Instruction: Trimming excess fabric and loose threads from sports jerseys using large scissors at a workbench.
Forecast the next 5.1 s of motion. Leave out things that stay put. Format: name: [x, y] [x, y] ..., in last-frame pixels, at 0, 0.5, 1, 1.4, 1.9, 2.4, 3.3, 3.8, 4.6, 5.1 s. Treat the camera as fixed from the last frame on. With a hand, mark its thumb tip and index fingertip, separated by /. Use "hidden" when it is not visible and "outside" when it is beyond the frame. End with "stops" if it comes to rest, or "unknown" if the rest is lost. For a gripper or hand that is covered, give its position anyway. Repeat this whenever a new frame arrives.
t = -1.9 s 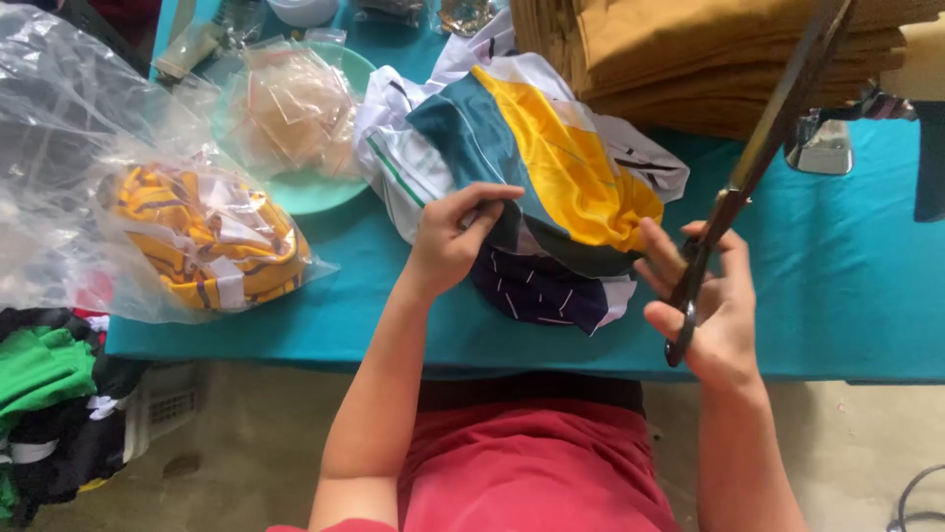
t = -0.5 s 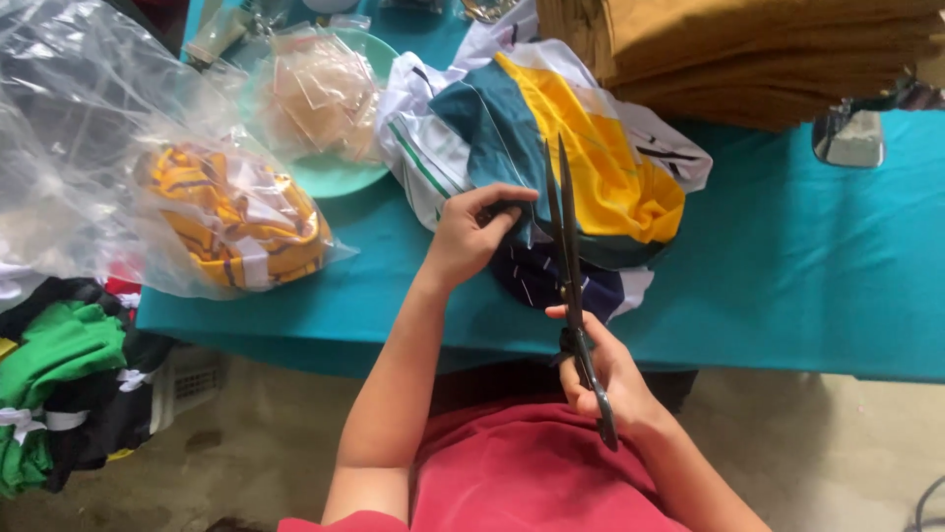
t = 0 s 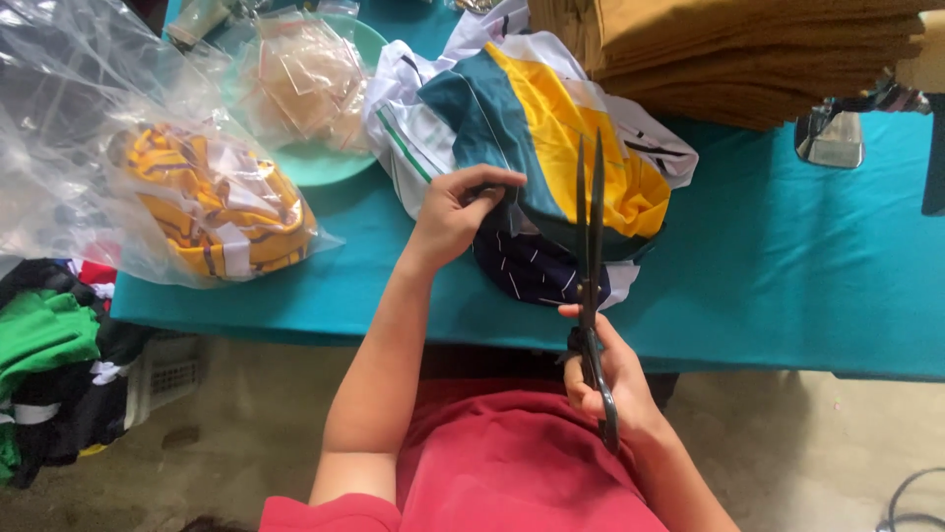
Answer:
large black tailor scissors: [589, 284] [620, 291] [601, 286] [587, 284] [587, 297] [591, 293] [587, 293] [583, 293] [568, 274] [567, 272]
left hand: [499, 189]/[523, 183] [501, 185]/[539, 188] [518, 164]/[532, 143] [532, 158]/[535, 103] [524, 149]/[532, 113] [521, 133]/[535, 92] [532, 147]/[530, 87] [535, 154]/[527, 89] [544, 176]/[534, 103] [549, 182]/[538, 110]
right hand: [576, 397]/[560, 313] [600, 411]/[589, 321] [631, 399]/[580, 307] [638, 389]/[576, 312] [635, 398]/[571, 325] [641, 399]/[575, 322] [648, 392]/[572, 323] [651, 387]/[570, 323] [605, 374]/[553, 298] [603, 370]/[550, 298]

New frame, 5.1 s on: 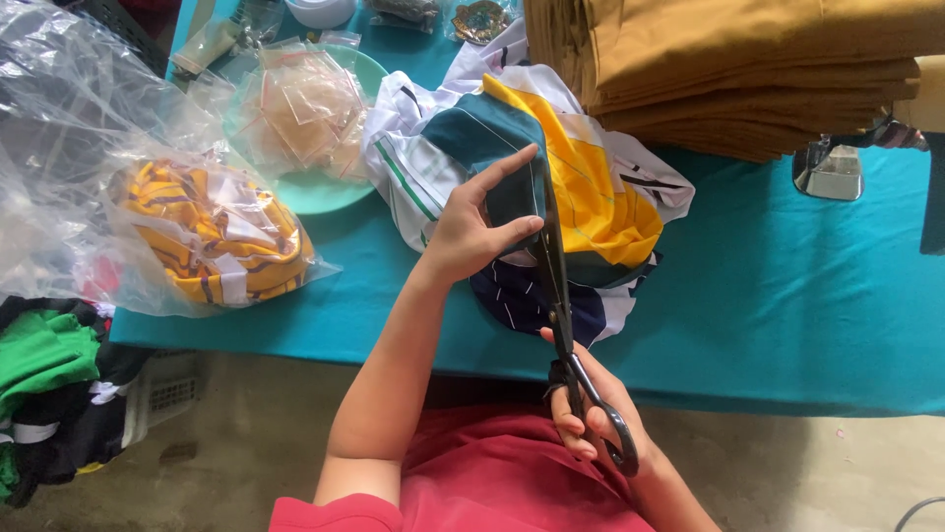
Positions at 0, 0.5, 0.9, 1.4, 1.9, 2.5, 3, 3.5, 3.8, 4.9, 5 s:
left hand: [543, 221]/[533, 149] [540, 227]/[529, 152] [541, 236]/[528, 149] [544, 240]/[522, 148] [547, 245]/[521, 147] [541, 249]/[523, 150] [542, 249]/[524, 149] [541, 250]/[524, 149] [541, 250]/[524, 149] [520, 219]/[509, 173] [519, 214]/[507, 174]
right hand: [592, 414]/[544, 333] [590, 412]/[543, 333] [587, 415]/[539, 333] [586, 412]/[538, 329] [583, 400]/[540, 321] [575, 403]/[538, 323] [566, 399]/[542, 321] [563, 405]/[546, 322] stops

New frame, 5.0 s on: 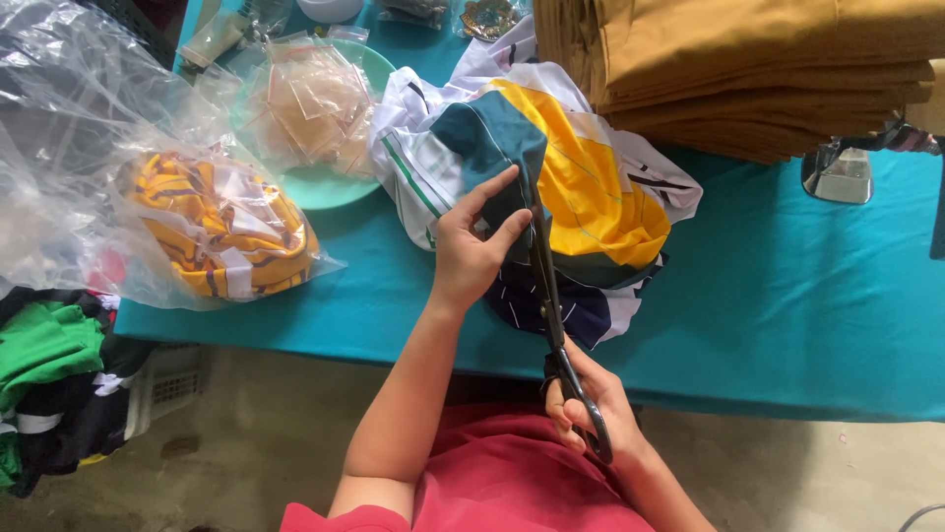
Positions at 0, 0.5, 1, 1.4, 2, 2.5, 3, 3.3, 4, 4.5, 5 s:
large black tailor scissors: [551, 309] [555, 306] [555, 308] [556, 307] [557, 307] [555, 309] [559, 306] [557, 308] [563, 307] [570, 326] [568, 321]
left hand: [527, 213]/[515, 172] [523, 224]/[472, 166] [517, 212]/[526, 187] [519, 202]/[524, 160] [490, 175]/[500, 129] [518, 191]/[519, 155] [520, 207]/[499, 145] [521, 223]/[522, 192] [526, 199]/[540, 175] [534, 205]/[538, 152] [524, 182]/[531, 162]
right hand: [568, 410]/[548, 323] [567, 405]/[551, 322] [569, 408]/[553, 324] [579, 405]/[551, 322] [587, 404]/[556, 322] [586, 406]/[555, 326] [588, 403]/[561, 323] [586, 405]/[558, 325] [592, 406]/[563, 324] [599, 432]/[568, 340] [597, 423]/[568, 335]

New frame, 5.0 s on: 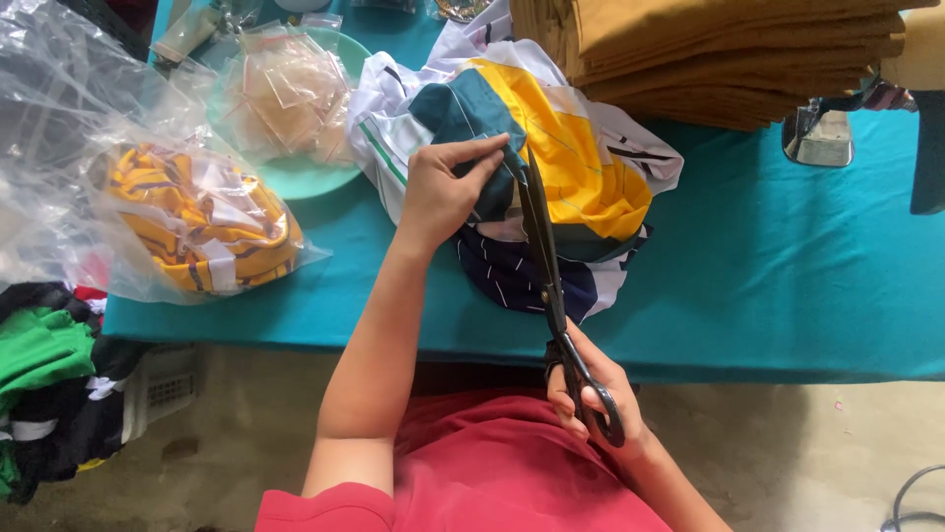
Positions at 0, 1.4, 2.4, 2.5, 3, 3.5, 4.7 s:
left hand: [500, 157]/[507, 136] [516, 175]/[508, 115] [528, 225]/[510, 119] [530, 227]/[511, 118] [529, 231]/[509, 122] stops
right hand: [584, 392]/[554, 310] [576, 369]/[551, 297] [564, 377]/[550, 301] [559, 377]/[548, 302] [566, 376]/[547, 298] [558, 376]/[545, 299] [543, 380]/[549, 303]

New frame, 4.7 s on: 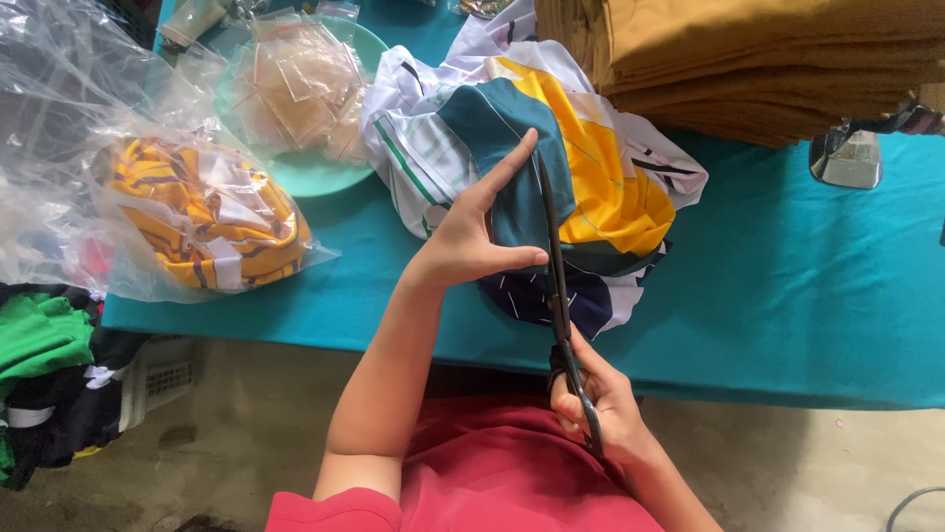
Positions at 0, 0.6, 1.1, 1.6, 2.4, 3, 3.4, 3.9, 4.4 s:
teal and yellow jersey fabric: [561, 166] [559, 165] [557, 167] [560, 169] [563, 175] [565, 177] stops
left hand: [550, 255]/[534, 135] [525, 199]/[523, 137] [502, 171]/[514, 142] [534, 214]/[522, 128] [541, 233]/[516, 124] [542, 240]/[519, 126] [535, 217]/[523, 130] [523, 194]/[526, 138] [537, 229]/[530, 133]
right hand: [554, 398]/[562, 318] [560, 397]/[559, 315] [572, 402]/[557, 323] [585, 398]/[559, 320] [572, 398]/[560, 317] [563, 396]/[564, 321] [561, 396]/[563, 322] [560, 404]/[560, 325] [571, 408]/[558, 326]

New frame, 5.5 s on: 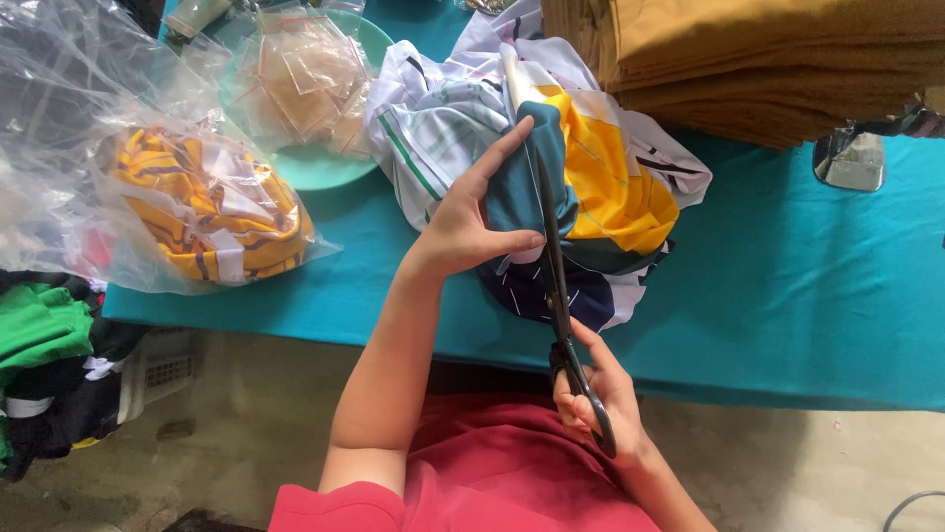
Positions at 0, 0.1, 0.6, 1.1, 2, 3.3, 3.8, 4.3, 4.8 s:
left hand: [545, 236]/[529, 123] [546, 237]/[531, 122] [549, 241]/[535, 126] [549, 242]/[535, 126] [531, 193]/[538, 145] [551, 247]/[537, 131] [530, 194]/[536, 136] [547, 232]/[526, 126] [549, 241]/[528, 127]

